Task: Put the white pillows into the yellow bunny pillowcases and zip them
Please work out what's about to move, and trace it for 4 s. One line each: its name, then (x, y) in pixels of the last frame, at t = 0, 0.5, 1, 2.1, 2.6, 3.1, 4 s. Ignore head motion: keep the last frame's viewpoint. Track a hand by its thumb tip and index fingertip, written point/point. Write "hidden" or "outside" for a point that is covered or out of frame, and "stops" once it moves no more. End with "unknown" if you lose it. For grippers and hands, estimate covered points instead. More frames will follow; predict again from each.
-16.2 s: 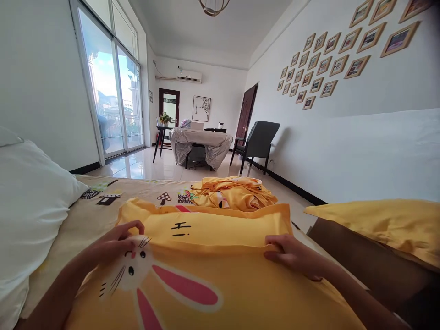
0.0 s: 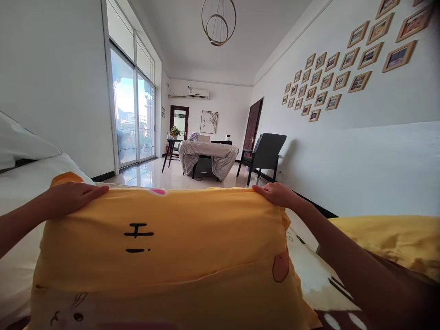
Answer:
pillow in yellow bunny pillowcase: (168, 257) (156, 269) (156, 280) (161, 271) (164, 278) (162, 275) (168, 272)
right hand: (251, 186)/(265, 202) (272, 179)/(291, 199) (216, 191)/(232, 211) (229, 193)/(246, 209) (278, 197)/(298, 213) (290, 201)/(288, 209) (185, 228)/(186, 204)

